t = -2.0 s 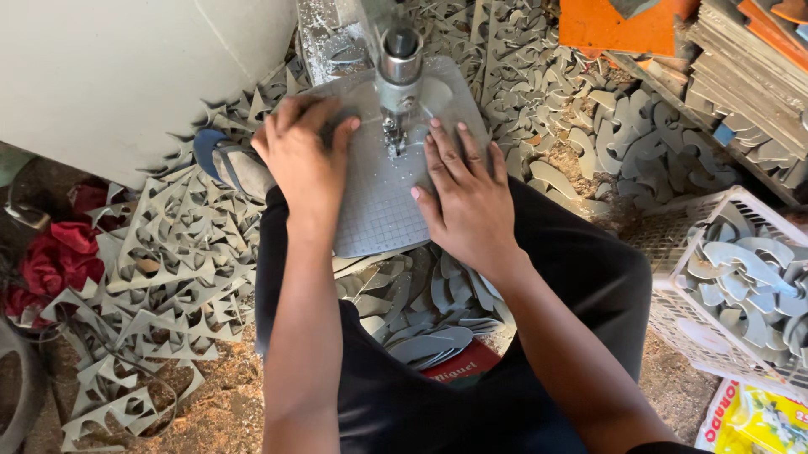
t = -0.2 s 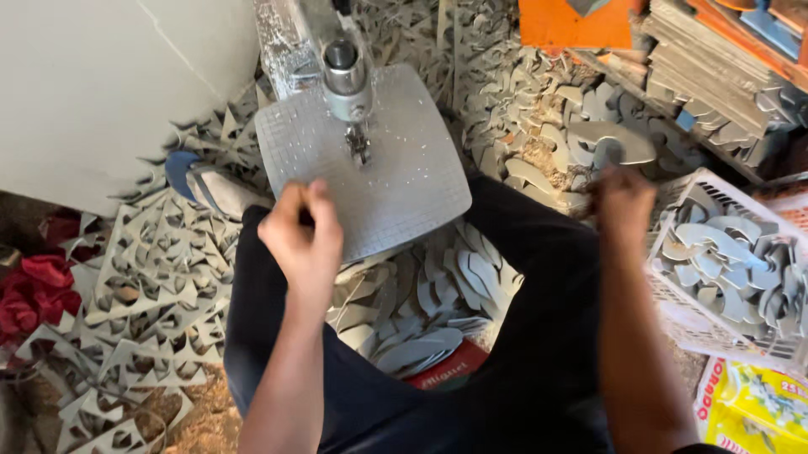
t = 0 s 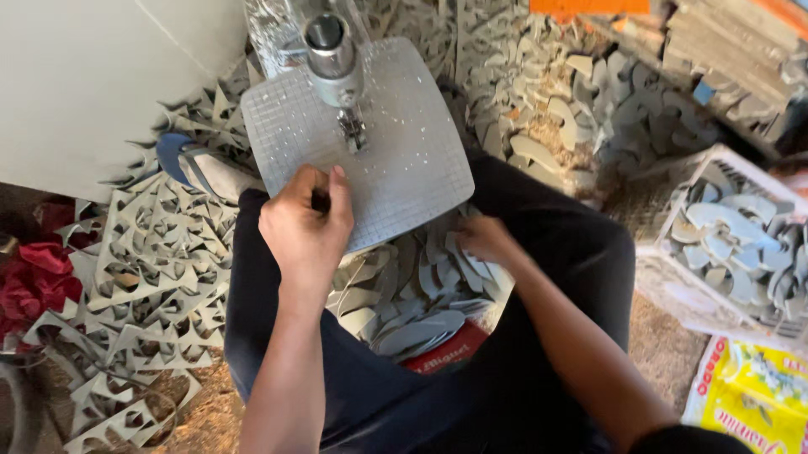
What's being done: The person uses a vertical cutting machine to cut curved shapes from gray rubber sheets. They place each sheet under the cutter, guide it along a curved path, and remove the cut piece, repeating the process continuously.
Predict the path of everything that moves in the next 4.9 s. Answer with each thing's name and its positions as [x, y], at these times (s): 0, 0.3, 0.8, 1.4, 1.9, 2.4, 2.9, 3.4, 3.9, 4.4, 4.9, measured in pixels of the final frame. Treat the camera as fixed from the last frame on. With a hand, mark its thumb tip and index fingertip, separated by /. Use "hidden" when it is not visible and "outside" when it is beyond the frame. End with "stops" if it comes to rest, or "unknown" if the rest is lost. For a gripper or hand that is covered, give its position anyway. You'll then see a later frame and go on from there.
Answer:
gray curved rubber piece: hidden hidden hidden [364, 248] [371, 233] [426, 249] [360, 244] [360, 231] [355, 220] stops
left hand: [334, 164]/[323, 194] [313, 194]/[304, 224] [302, 208]/[294, 241] [278, 232]/[286, 218] [352, 275]/[322, 231] [372, 270]/[338, 237] [332, 260]/[320, 232] [366, 267]/[319, 221] [361, 253]/[313, 206] [358, 249]/[312, 203] [348, 246]/[310, 193]
right hand: [452, 231]/[453, 225] [396, 269]/[418, 249] [412, 279]/[418, 276] [449, 271]/[448, 271] [425, 241]/[437, 221] [440, 269]/[436, 236] [393, 278]/[391, 233] [411, 266]/[398, 225] [403, 253]/[389, 215] [401, 248]/[388, 212] [394, 249]/[384, 217]

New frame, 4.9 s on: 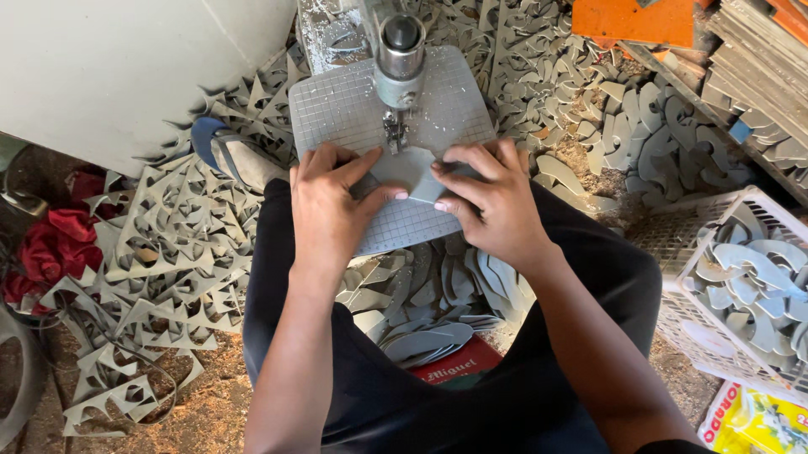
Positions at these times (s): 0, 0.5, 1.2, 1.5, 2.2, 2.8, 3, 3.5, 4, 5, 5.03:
left hand: [402, 197]/[377, 149] [400, 192]/[377, 143] [395, 184]/[378, 135] [395, 183]/[374, 128] [409, 180]/[371, 132] [402, 173]/[373, 120] [404, 173]/[373, 120] [401, 168]/[376, 114] [393, 162]/[377, 104] [409, 179]/[380, 109] [409, 178]/[380, 109]
right hand: [439, 205]/[435, 176] [434, 198]/[435, 171] [429, 197]/[437, 172] [424, 195]/[435, 171] [422, 189]/[440, 158] [417, 192]/[439, 159] [442, 200]/[461, 170] [438, 195]/[461, 172] [427, 196]/[450, 177] [432, 219]/[444, 180] [431, 219]/[444, 179]

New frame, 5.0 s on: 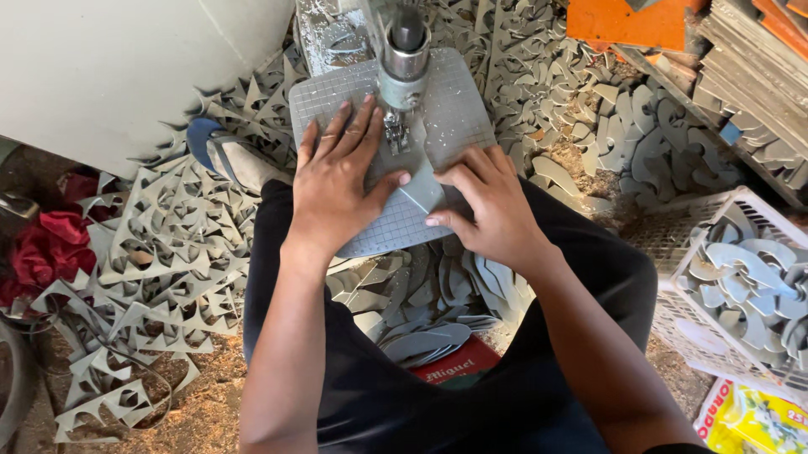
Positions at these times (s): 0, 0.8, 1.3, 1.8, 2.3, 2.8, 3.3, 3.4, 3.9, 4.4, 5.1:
gray curved rubber piece: [405, 169] [404, 165] [402, 159] [401, 153] [397, 145] [398, 135] [397, 129] [396, 128] [390, 121] [383, 114] [371, 96]
left hand: [406, 179]/[377, 111] [390, 167]/[375, 106] [381, 161]/[373, 110] [402, 190]/[373, 135] [399, 194]/[370, 129] [379, 181]/[365, 128] [369, 166]/[359, 128] [368, 163]/[357, 128] [365, 150]/[351, 120] [367, 133]/[347, 113] [367, 127]/[353, 106]
right hand: [428, 219]/[441, 180] [406, 225]/[432, 120] [391, 218]/[435, 121] [375, 211]/[438, 122] [407, 219]/[434, 130] [407, 212]/[432, 136] [409, 211]/[429, 144] [409, 211]/[428, 145] [410, 213]/[423, 151] [407, 201]/[421, 140] [413, 214]/[430, 162]

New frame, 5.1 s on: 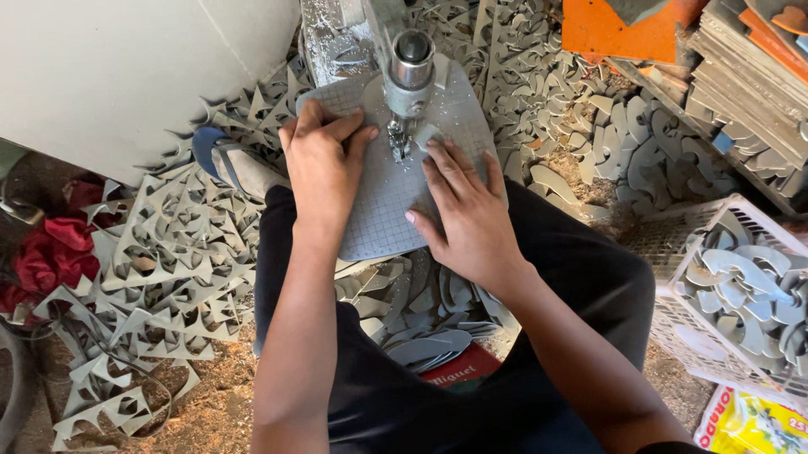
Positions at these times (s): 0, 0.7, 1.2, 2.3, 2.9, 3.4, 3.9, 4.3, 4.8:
gray curved rubber piece: [377, 105] [360, 168] [470, 203] hidden hidden hidden hidden hidden hidden
gray curved rubber piece: hidden hidden hidden hidden hidden [415, 280] [452, 206] [434, 200] [429, 199]
left hand: [373, 134]/[360, 114] [389, 235]/[376, 242] [352, 183]/[355, 175] [358, 166]/[361, 158] [358, 167]/[360, 158] [360, 168]/[363, 158] [395, 208]/[393, 193] [388, 226]/[390, 200] [401, 223]/[390, 190]
right hand: [417, 218]/[434, 167] [414, 269]/[407, 217] [516, 255]/[523, 249] [391, 305]/[367, 283] [388, 306]/[393, 282] [425, 271]/[413, 257] [510, 211]/[509, 187] [498, 196]/[473, 185] [460, 232]/[460, 198]

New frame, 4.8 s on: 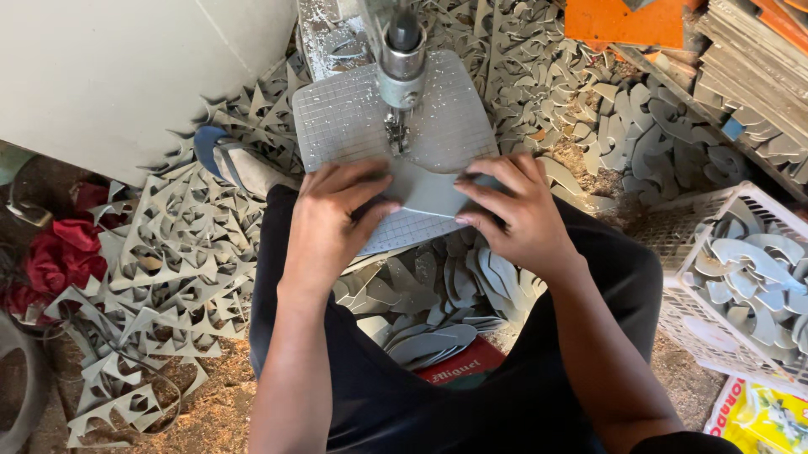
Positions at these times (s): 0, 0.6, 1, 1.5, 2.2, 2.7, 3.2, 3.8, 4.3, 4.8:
gray curved rubber piece: [427, 189] [424, 183] [423, 180] [420, 179] [419, 177] [417, 176] [416, 174] [415, 169] stops
left hand: [398, 214]/[386, 180] [397, 203]/[380, 173] [396, 197]/[380, 168] [392, 195]/[378, 171] [392, 190]/[374, 163] [389, 185]/[374, 157] [385, 180]/[376, 152] [396, 180]/[377, 142] [408, 190]/[375, 134] [408, 183]/[379, 126]
right hand: [459, 222]/[458, 188] [454, 212]/[455, 183] [453, 207]/[453, 175] [449, 205]/[454, 180] [447, 202]/[460, 184] [442, 202]/[458, 186] [439, 199]/[456, 184] [435, 195]/[452, 182] [430, 195]/[446, 178] [426, 194]/[437, 180]

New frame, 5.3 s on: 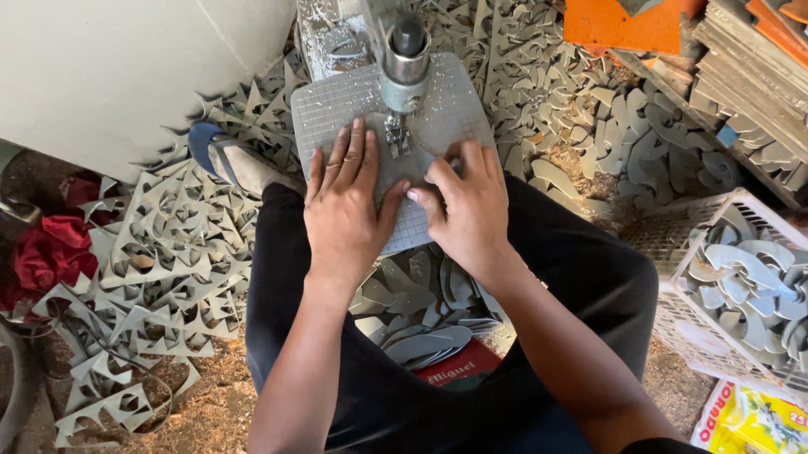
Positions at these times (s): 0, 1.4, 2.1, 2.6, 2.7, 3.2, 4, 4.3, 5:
gray curved rubber piece: [403, 168] [402, 162] [407, 175] [405, 173] [403, 172] [400, 165] [400, 155] [399, 152] [403, 138]
left hand: [403, 182]/[367, 130] [387, 169]/[371, 111] [421, 205]/[371, 139] [414, 201]/[373, 132] [412, 199]/[373, 130] [402, 195]/[370, 123] [384, 181]/[374, 118] [377, 173]/[374, 118] [389, 189]/[363, 144]
right hand: [413, 191]/[433, 180] [393, 185]/[420, 170] [429, 222]/[438, 177] [421, 224]/[435, 119] [422, 222]/[433, 113] [411, 220]/[427, 108] [389, 212]/[437, 113] [377, 206]/[438, 115] [444, 171]/[445, 121]

